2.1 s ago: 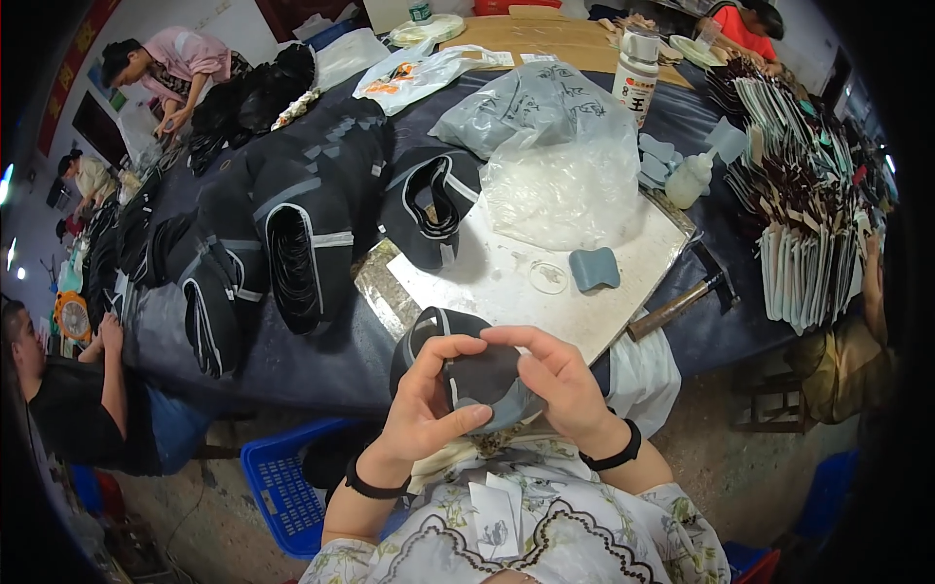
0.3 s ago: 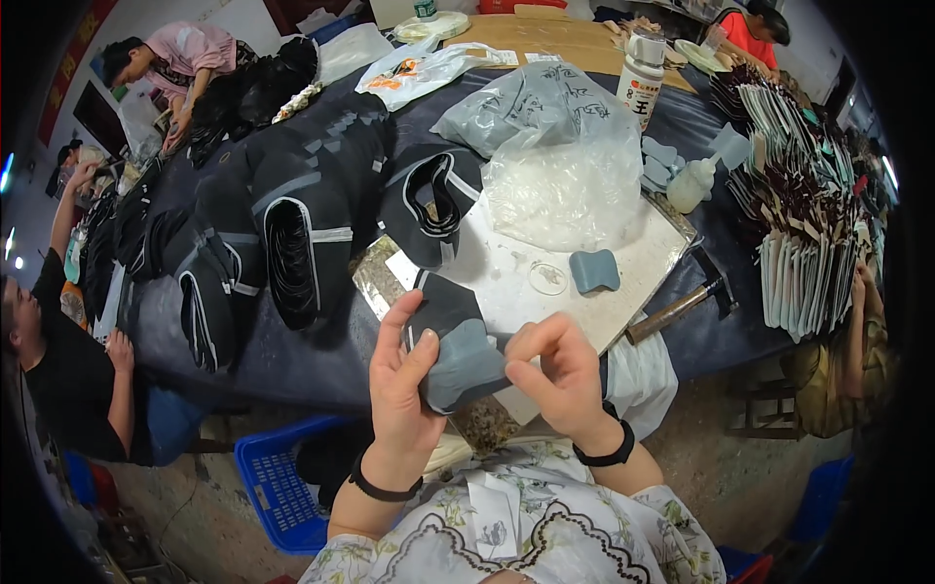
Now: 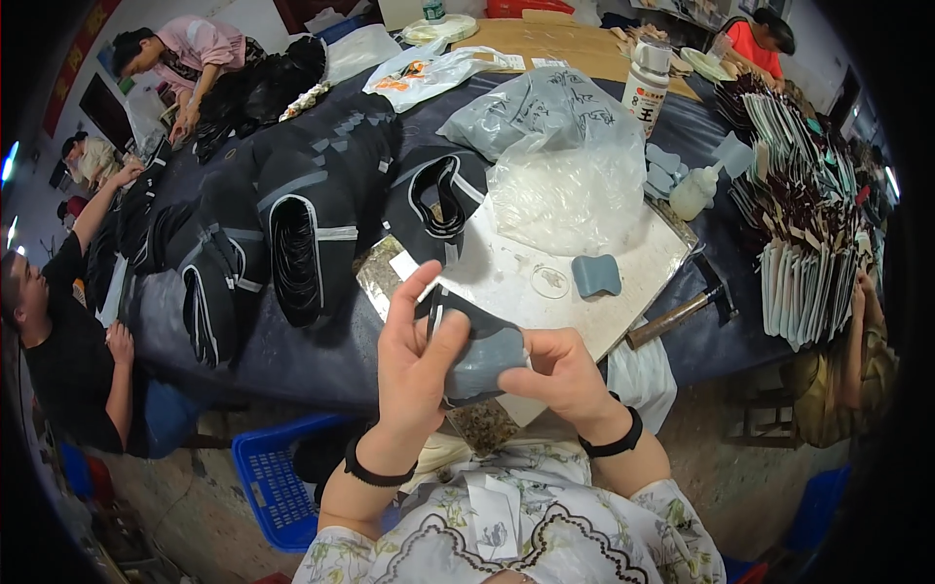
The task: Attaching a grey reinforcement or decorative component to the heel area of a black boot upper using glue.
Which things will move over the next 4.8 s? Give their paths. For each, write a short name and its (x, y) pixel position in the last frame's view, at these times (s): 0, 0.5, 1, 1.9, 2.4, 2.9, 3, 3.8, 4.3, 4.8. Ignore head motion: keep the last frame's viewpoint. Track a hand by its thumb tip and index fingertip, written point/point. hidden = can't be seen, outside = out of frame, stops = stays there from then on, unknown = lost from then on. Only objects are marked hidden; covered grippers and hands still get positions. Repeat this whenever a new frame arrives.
black boot upper: (470, 342) (462, 339) (458, 334) (471, 326) (482, 342) (481, 335) (477, 333) (299, 295) (317, 226) (317, 226)
grey heel patch: (486, 362) (482, 359) (479, 356) (471, 348) (491, 377) (489, 382) (481, 373) hidden hidden hidden
left hand: (459, 326)/(434, 272) (483, 395)/(489, 366) (462, 375)/(480, 355) (434, 340)/(459, 329) (462, 342)/(466, 366) (457, 352)/(462, 373) (455, 348)/(465, 368) (381, 437)/(381, 427) (316, 315)/(297, 278) (420, 359)/(422, 336)
right hand: (508, 368)/(502, 354) (517, 346)/(494, 342) (522, 321)/(489, 330) (488, 380)/(473, 365) (532, 328)/(490, 347) (509, 357)/(490, 360) (517, 342)/(492, 350) (320, 284)/(295, 247) (330, 172)/(339, 140) (604, 292)/(598, 261)

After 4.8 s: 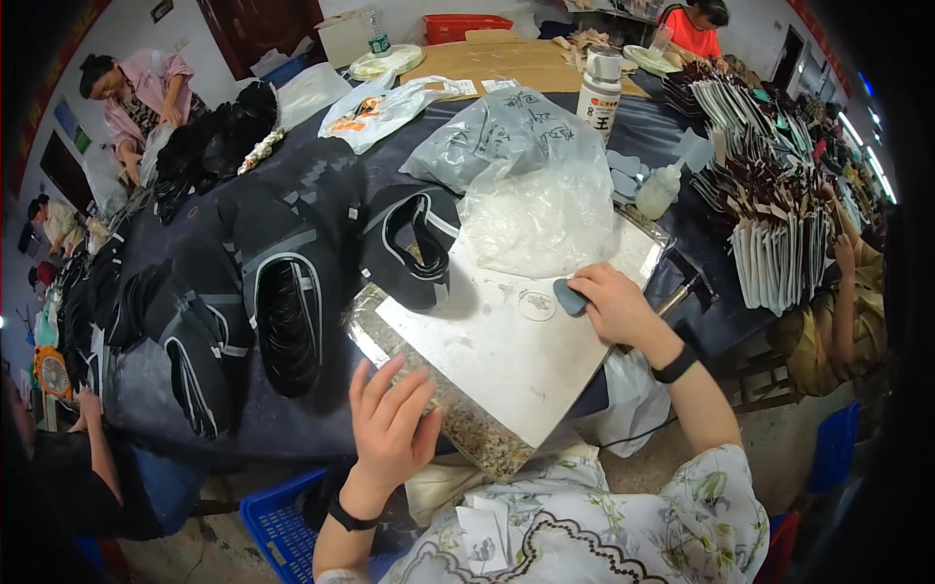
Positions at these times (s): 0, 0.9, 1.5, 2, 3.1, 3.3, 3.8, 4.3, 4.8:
black boot upper: (409, 245) (409, 245) (409, 245) (409, 245) (416, 221) (378, 268) (439, 289) stops
grey heel patch: hidden (498, 339) (504, 346) (491, 349) (532, 328) (500, 331) (485, 348) (509, 356) (504, 351)
grey heel patch: (570, 296) (500, 336) (507, 340) (502, 335) (536, 290) stops
left hand: (423, 407)/(422, 385) (479, 375)/(483, 352) (486, 376)/(488, 364) (473, 362)/(481, 357) (411, 300)/(398, 285) (416, 320)/(416, 300) (452, 361)/(461, 322) (474, 379)/(495, 333) (473, 377)/(496, 342)
right hand: (584, 305)/(573, 276) (501, 362)/(490, 365) (502, 372)/(504, 379) (500, 362)/(504, 370) (533, 326)/(524, 317) (490, 343)/(478, 334) (498, 351)/(496, 346) (508, 361)/(513, 355) (506, 359)/(514, 354)

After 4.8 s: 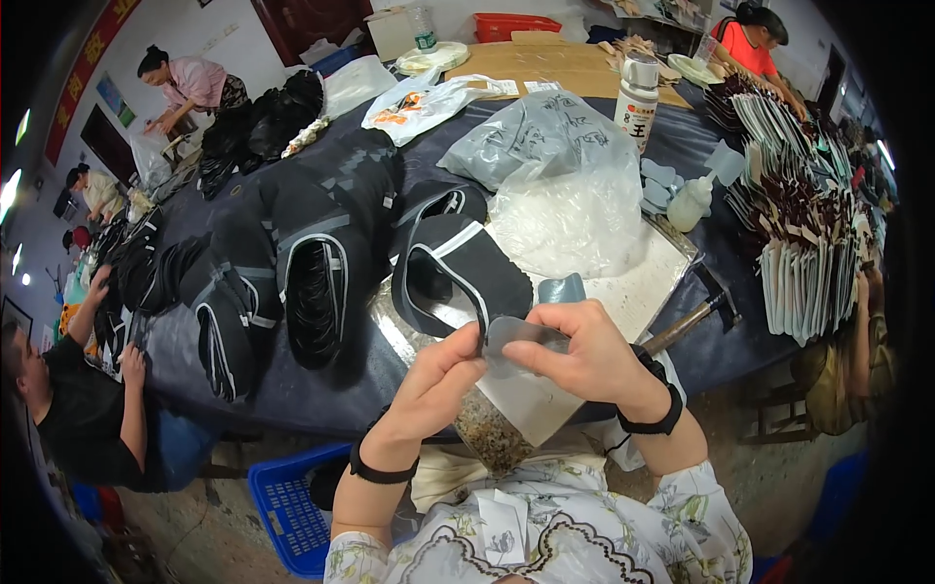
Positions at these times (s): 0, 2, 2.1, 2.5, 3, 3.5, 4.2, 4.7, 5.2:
black boot upper: (462, 282) (405, 344) (405, 349) (390, 360) (424, 346) (452, 343) (478, 362) (490, 365) (486, 358)
grey heel patch: (514, 342) (484, 337) (485, 339) (475, 334) (487, 348) (471, 373) (524, 437) (528, 433) (536, 439)
left hand: (481, 364)/(508, 333) (478, 379)/(492, 367) (478, 379)/(492, 367) (478, 378)/(482, 370) (477, 367)/(470, 370) (447, 405)/(450, 370) (499, 458)/(487, 445) (510, 448)/(505, 434) (519, 457)/(505, 451)
right hand: (515, 350)/(525, 346) (530, 361)/(526, 347) (530, 363)/(525, 350) (512, 366)/(509, 351) (565, 320)/(567, 324) (628, 410)/(628, 403) (663, 395)/(672, 395) (644, 452)/(642, 438) (540, 421)/(545, 418)

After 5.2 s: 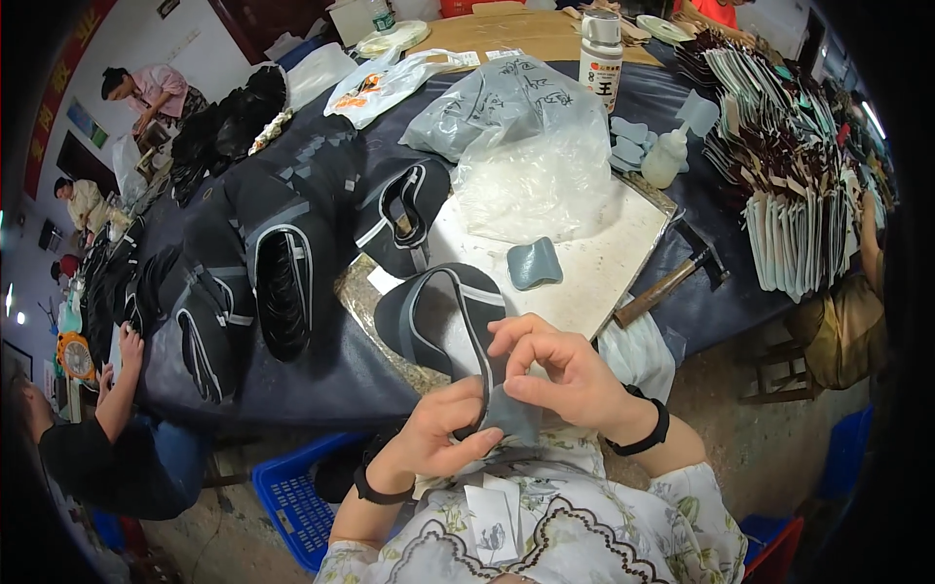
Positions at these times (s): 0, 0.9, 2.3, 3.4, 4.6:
black boot upper: (450, 333) (459, 321) (454, 324) (433, 309) (471, 333)
grey heel patch: (511, 415) (486, 385) (488, 401) (468, 357) (505, 374)
left hand: (497, 434)/(482, 429) (461, 392)/(463, 390) (450, 401)/(448, 403) (434, 373)/(443, 334) (470, 370)/(488, 344)
right hand: (511, 396)/(518, 392) (505, 370)/(500, 361) (514, 403)/(499, 362) (518, 366)/(516, 354) (548, 373)/(557, 359)

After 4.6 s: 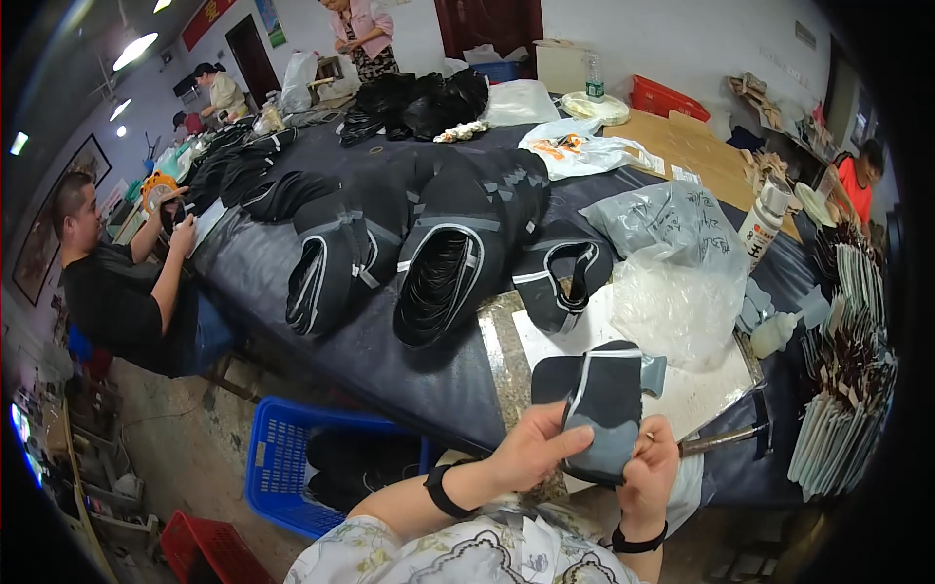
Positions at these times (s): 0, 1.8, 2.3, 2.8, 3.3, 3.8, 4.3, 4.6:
black boot upper: (596, 401) (572, 399) (544, 369) (448, 289) (454, 253) stops
grey heel patch: (603, 445) (556, 437) hidden hidden hidden hidden hidden hidden
grey heel patch: (653, 375) (653, 375) (653, 375) (653, 375) (653, 375) (653, 375) (631, 384) (614, 386)
left hand: (585, 429)/(605, 416) (531, 390)/(549, 413) (487, 518)/(487, 494) (423, 395)/(412, 360) (436, 347)/(432, 293) (498, 364)/(496, 331) (591, 387)/(596, 371) (584, 393)/(597, 374)
right hand: (633, 459)/(640, 451) (544, 468)/(546, 457) (613, 378)/(566, 350) (461, 270)/(462, 247) (527, 272)/(536, 243) (724, 360)/(721, 345) (629, 389)/(622, 388) (617, 396)/(617, 396)

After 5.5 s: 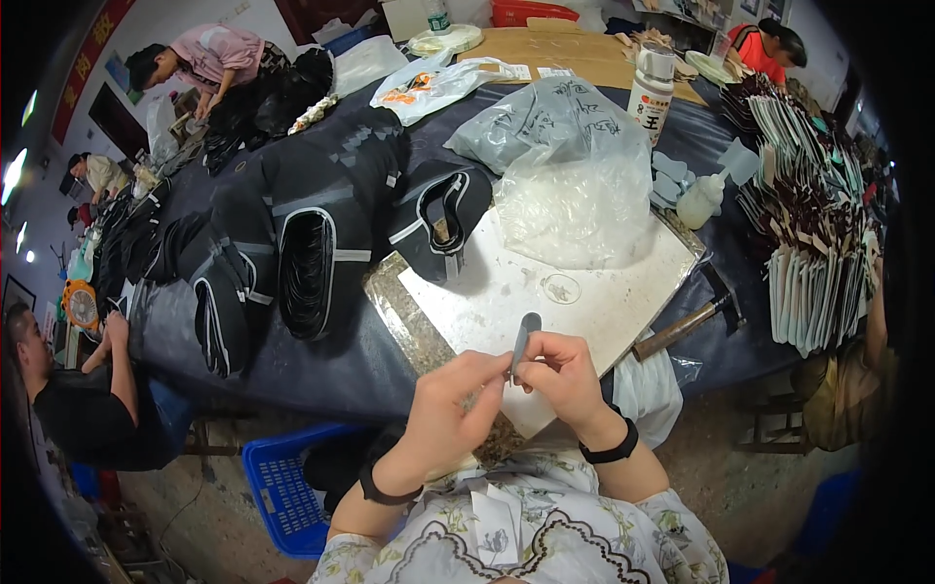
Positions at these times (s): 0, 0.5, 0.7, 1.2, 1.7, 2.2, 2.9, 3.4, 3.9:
black boot upper: (441, 220) (441, 220) (441, 220) (441, 220) (441, 220) (437, 215) (435, 281) stops
grey heel patch: (523, 342) (521, 341) (510, 338) (451, 339) (518, 359) (552, 348) (552, 348) (493, 371) (505, 354)
grey heel patch: (527, 337) (527, 337) (515, 332) (577, 324) (561, 258) stops
left hand: (496, 385)/(507, 358) (493, 377)/(495, 372) (491, 373)/(488, 367) (425, 346)/(432, 354) (493, 352)/(494, 351) (461, 300)/(451, 291) (468, 349)/(470, 313) (475, 359)/(490, 321) (466, 368)/(487, 324)
right hand: (518, 366)/(523, 374) (511, 378)/(515, 378) (513, 372)/(517, 374) (609, 328)/(596, 322) (537, 373)/(534, 357) (566, 358)/(559, 352) (553, 335)/(549, 333) (504, 354)/(497, 353) (510, 345)/(510, 348)

